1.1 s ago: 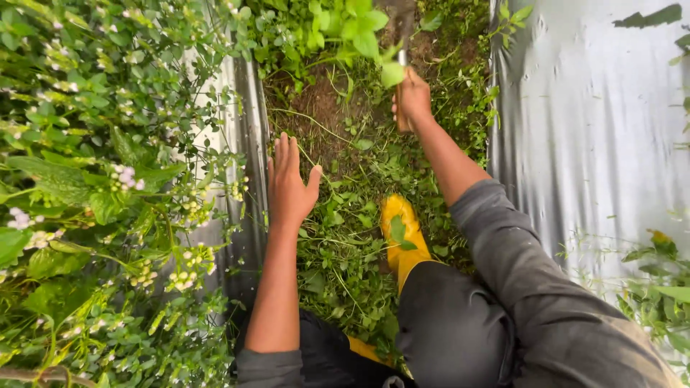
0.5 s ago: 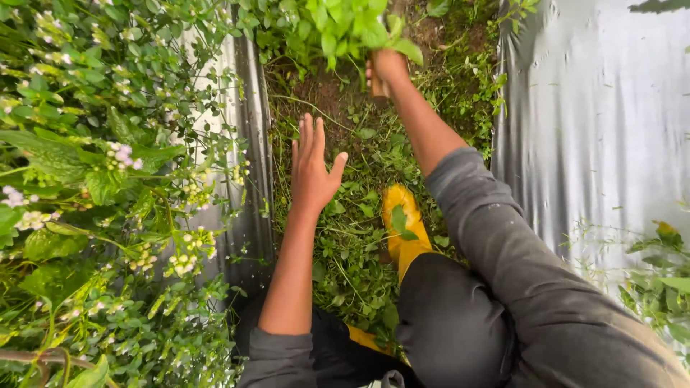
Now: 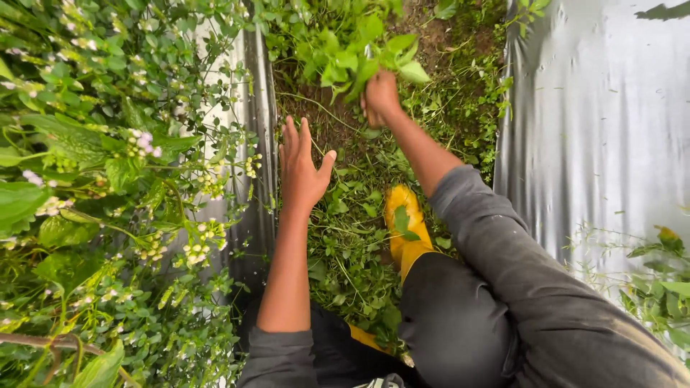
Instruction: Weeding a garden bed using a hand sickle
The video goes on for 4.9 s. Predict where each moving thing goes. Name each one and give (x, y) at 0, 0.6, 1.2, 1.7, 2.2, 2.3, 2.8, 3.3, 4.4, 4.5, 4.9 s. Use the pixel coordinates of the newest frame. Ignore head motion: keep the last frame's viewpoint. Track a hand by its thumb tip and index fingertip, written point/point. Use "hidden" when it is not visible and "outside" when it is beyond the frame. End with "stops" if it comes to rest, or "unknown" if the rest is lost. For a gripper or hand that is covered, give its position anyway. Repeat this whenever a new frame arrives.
hand sickle with wooden handle: (369, 52) (363, 100) (413, 103) (397, 101) (375, 99) (376, 73) (372, 71) (362, 73) (330, 76) (331, 88) (380, 63)
left hand: (333, 153)/(302, 120) (337, 155)/(306, 119) (297, 155)/(276, 129) (335, 165)/(318, 135) (329, 171)/(315, 141) (330, 172)/(316, 142) (329, 171)/(314, 141) (328, 167)/(312, 139) (326, 165)/(313, 137) (326, 165)/(314, 138) (319, 164)/(308, 137)
right hand: (374, 79)/(365, 94) (371, 111)/(368, 105) (420, 149)/(425, 129) (398, 126)/(401, 118) (382, 122)/(379, 116) (380, 97)/(370, 105) (375, 96)/(372, 91) (365, 96)/(365, 88) (340, 95)/(331, 92) (340, 109)/(333, 104) (382, 77)/(373, 80)

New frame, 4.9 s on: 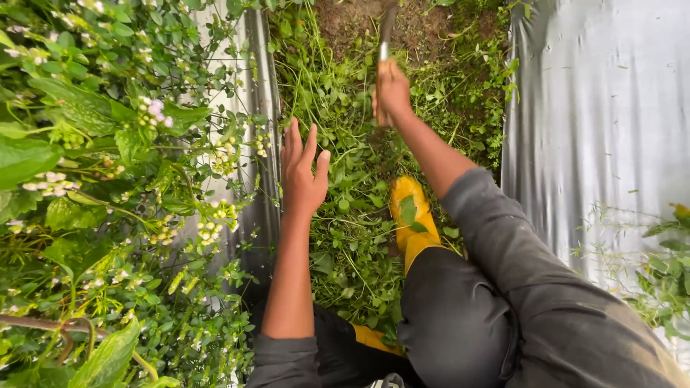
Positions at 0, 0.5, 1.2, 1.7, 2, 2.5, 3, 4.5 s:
hand sickle with wooden handle: (384, 48) (367, 31) (323, 15) (360, 70) outside (323, 12) (318, 33) (366, 12)
left hand: (325, 153)/(312, 126) (326, 143)/(314, 117) (326, 136)/(313, 110) (324, 132)/(311, 107) (320, 134)/(309, 110) (322, 132)/(311, 107) (317, 137)/(305, 112) (321, 141)/(312, 115)
right hand: (386, 63)/(376, 67) (370, 46)/(368, 36) (331, 30)/(325, 22) (374, 85)/(372, 73) outside (328, 21)/(323, 15) (322, 33)/(316, 32) (366, 32)/(367, 27)

